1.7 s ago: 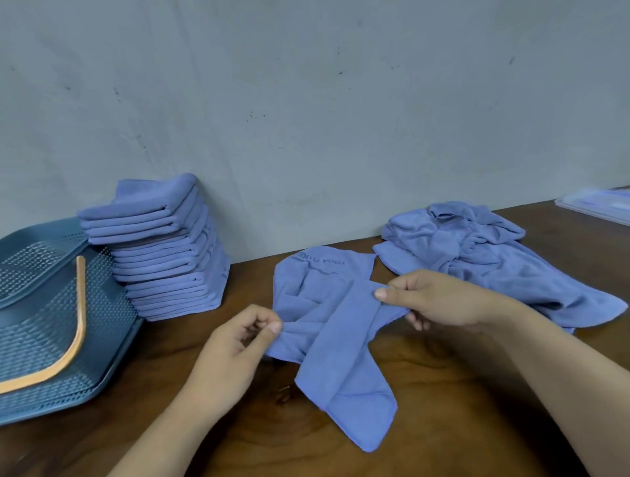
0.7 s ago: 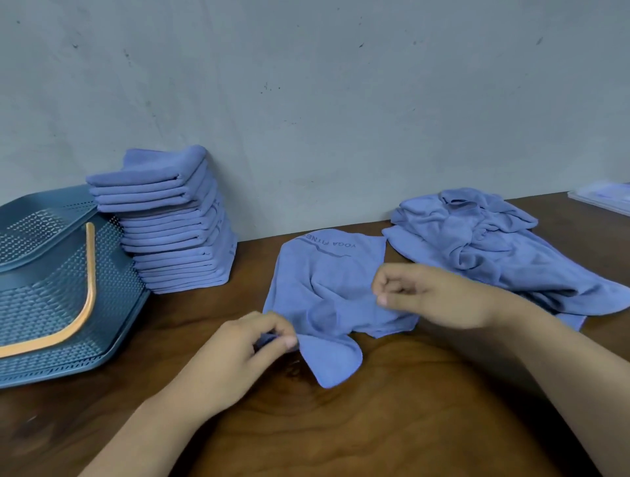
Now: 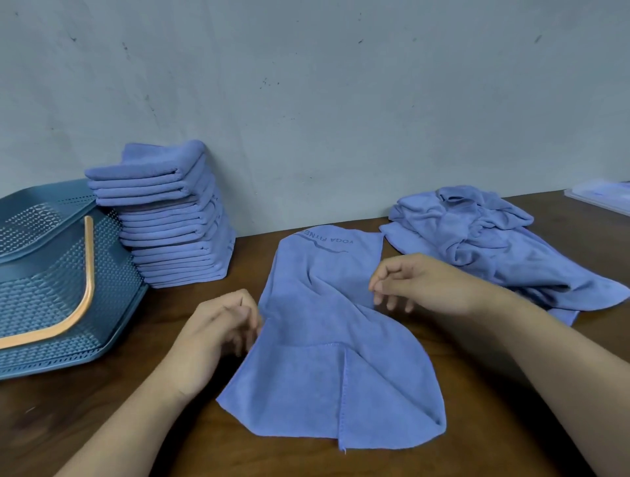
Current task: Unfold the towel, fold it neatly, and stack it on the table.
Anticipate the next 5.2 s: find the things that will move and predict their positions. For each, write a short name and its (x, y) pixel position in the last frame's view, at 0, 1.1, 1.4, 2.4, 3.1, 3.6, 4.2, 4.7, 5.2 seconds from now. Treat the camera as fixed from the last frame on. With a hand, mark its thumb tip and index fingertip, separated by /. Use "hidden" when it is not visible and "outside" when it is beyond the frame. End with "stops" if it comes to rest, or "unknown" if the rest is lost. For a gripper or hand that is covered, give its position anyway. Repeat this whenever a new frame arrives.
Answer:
blue towel with Yoga Fitness print: (333, 344) (334, 350) (334, 339) (333, 321) (332, 316) (331, 330) (326, 334) (312, 335) (321, 338)
left hand: (250, 314)/(254, 334) (264, 300)/(252, 324) (272, 245)/(274, 247) (280, 231)/(277, 227) (272, 246)/(266, 235) (251, 309)/(254, 293) (255, 357)/(254, 359) (212, 322)/(216, 339) (213, 333)/(213, 355)
right hand: (377, 287)/(375, 293) (392, 291)/(399, 291) (360, 256)/(354, 245) (354, 238)/(359, 245) (347, 250)/(350, 232) (350, 241)/(351, 237) (413, 380)/(402, 359) (420, 378)/(418, 384) (458, 353)/(438, 335)

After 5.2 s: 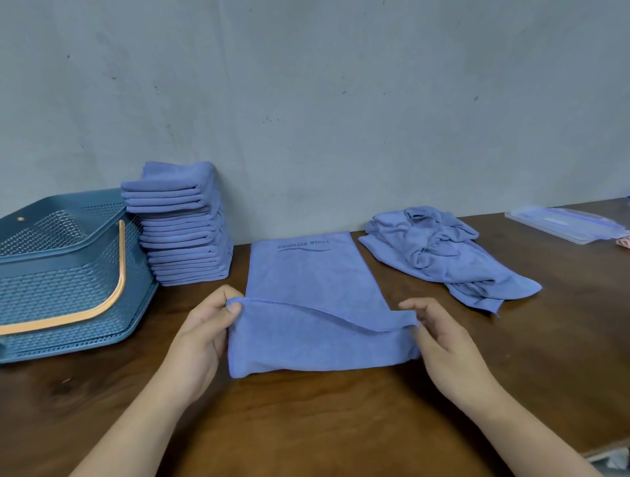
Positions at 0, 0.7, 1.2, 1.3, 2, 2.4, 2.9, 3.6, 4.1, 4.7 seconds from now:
blue towel with Yoga Fitness print: (315, 310) (309, 305) (315, 311) (314, 313) (316, 313) (316, 314) (328, 336) (321, 314) (330, 352) (328, 359)
left hand: (240, 302)/(237, 320) (217, 291)/(220, 307) (229, 313)/(218, 330) (245, 312)/(232, 329) (241, 300)/(248, 318) (243, 303)/(255, 323) (252, 306)/(250, 331) (311, 273)/(302, 262) (327, 333)/(310, 298) (268, 307)/(273, 287)
right hand: (413, 323)/(398, 310) (399, 330)/(394, 335) (418, 335)/(411, 336) (409, 347)/(398, 336) (407, 336)/(403, 344) (397, 330)/(389, 318) (428, 289)/(408, 298) (320, 276)/(317, 266) (330, 328)/(321, 298) (353, 299)/(346, 278)

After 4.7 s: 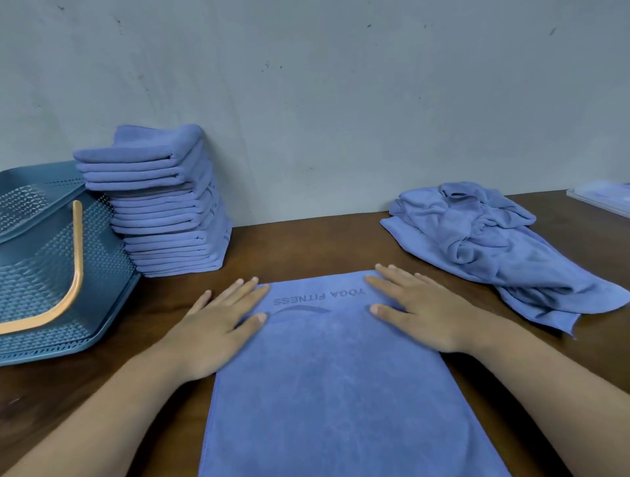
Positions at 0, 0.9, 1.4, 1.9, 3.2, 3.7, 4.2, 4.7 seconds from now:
blue towel with Yoga Fitness print: (340, 382) (336, 382) (340, 388) (340, 374) (333, 366) stops
left hand: (264, 312)/(272, 285) (242, 321)/(238, 323) (237, 330)/(243, 330) (239, 290)/(244, 289) (243, 300)/(249, 282) (243, 299)/(245, 275) (252, 289)/(259, 272) (307, 343)/(293, 292)
right hand: (373, 305)/(365, 275) (401, 290)/(403, 294) (399, 306)/(404, 305) (396, 265)/(390, 262) (388, 283)/(376, 272) (386, 282)/(383, 265) (373, 276)/(366, 251) (358, 305)/(354, 271)

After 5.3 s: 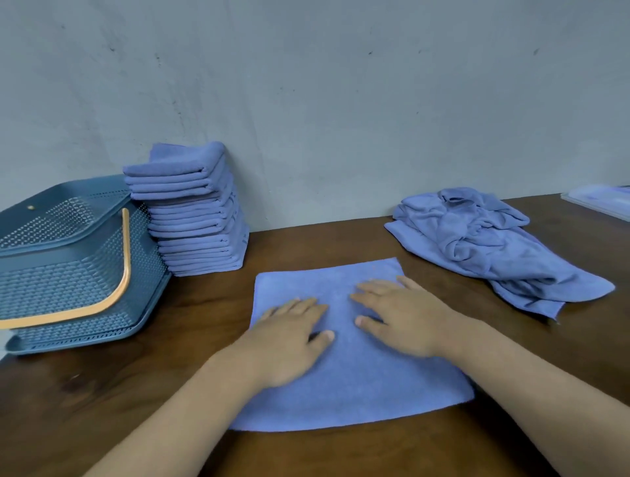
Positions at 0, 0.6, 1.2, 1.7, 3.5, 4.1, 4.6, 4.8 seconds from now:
blue towel with Yoga Fitness print: (345, 344) (345, 344) (345, 344) (345, 344) (333, 343) (335, 326) (336, 313) (340, 329)
left hand: (330, 327)/(324, 298) (302, 363)/(295, 323) (339, 363)/(317, 321) (289, 298)/(277, 272) (370, 435)/(334, 403) (262, 322)/(260, 327) (277, 326)/(280, 301) (271, 337)/(277, 319)
right hand: (356, 314)/(351, 289) (324, 364)/(328, 321) (389, 363)/(391, 319) (360, 304)/(366, 268) (384, 401)/(371, 396) (399, 305)/(386, 310) (400, 317)/(378, 287) (407, 326)/(381, 299)

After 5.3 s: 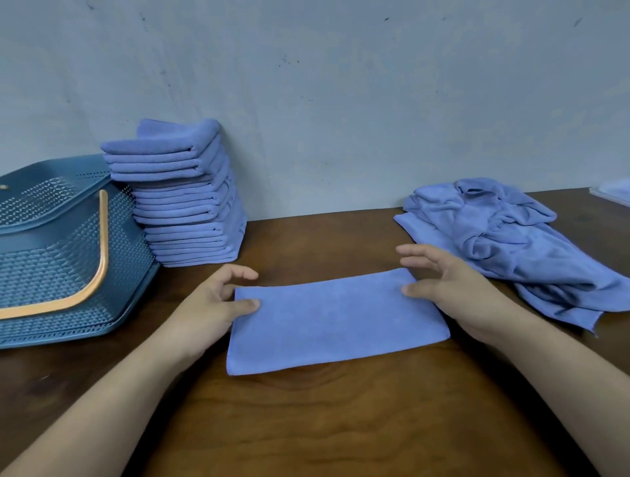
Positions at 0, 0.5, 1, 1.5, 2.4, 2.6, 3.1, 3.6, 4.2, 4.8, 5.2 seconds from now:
blue towel with Yoga Fitness print: (335, 320) (335, 319) (333, 318) (336, 319) (336, 319) (336, 319) (336, 319) (336, 319) (337, 325) (364, 336) (335, 341)
left hand: (258, 303)/(259, 282) (252, 293)/(265, 290) (255, 296)/(267, 282) (293, 284)/(299, 269) (335, 305)/(332, 273) (322, 308)/(311, 273) (306, 308)/(288, 273) (300, 306)/(296, 267) (327, 343)/(337, 302) (344, 355)/(341, 305) (246, 310)/(255, 298)
right hand: (402, 288)/(396, 251) (413, 286)/(388, 280) (367, 292)/(351, 269) (345, 321)/(344, 276) (345, 328)/(348, 274) (353, 318)/(353, 273) (385, 302)/(382, 267) (395, 299)/(398, 291) (412, 286)/(402, 271) (418, 342)/(409, 276) (384, 288)/(363, 235)

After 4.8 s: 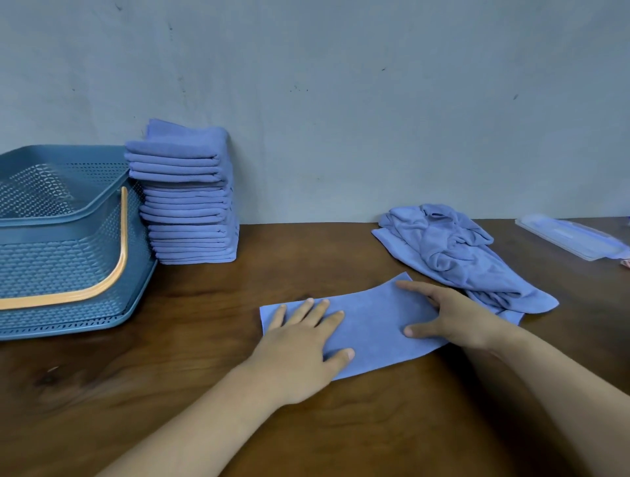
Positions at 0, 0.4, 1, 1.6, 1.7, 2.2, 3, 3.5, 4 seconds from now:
blue towel with Yoga Fitness print: (359, 329) (343, 331) (311, 339) (313, 337) (312, 338) (303, 342) (314, 333) (305, 306) (225, 243)
left hand: (349, 344)/(341, 304) (264, 305)/(271, 295) (261, 322)/(267, 311) (255, 317)/(259, 299) (247, 319)/(254, 299) (295, 358)/(283, 298) (260, 300)/(255, 281) (283, 301)/(277, 281) (152, 248)/(166, 241)
right hand: (403, 334)/(395, 282) (385, 290)/(369, 248) (302, 336)/(285, 292) (333, 301)/(314, 292) (314, 321)/(304, 299) (298, 363)/(300, 292) (330, 298)/(345, 309) (334, 276)/(330, 251) (246, 199)/(235, 188)

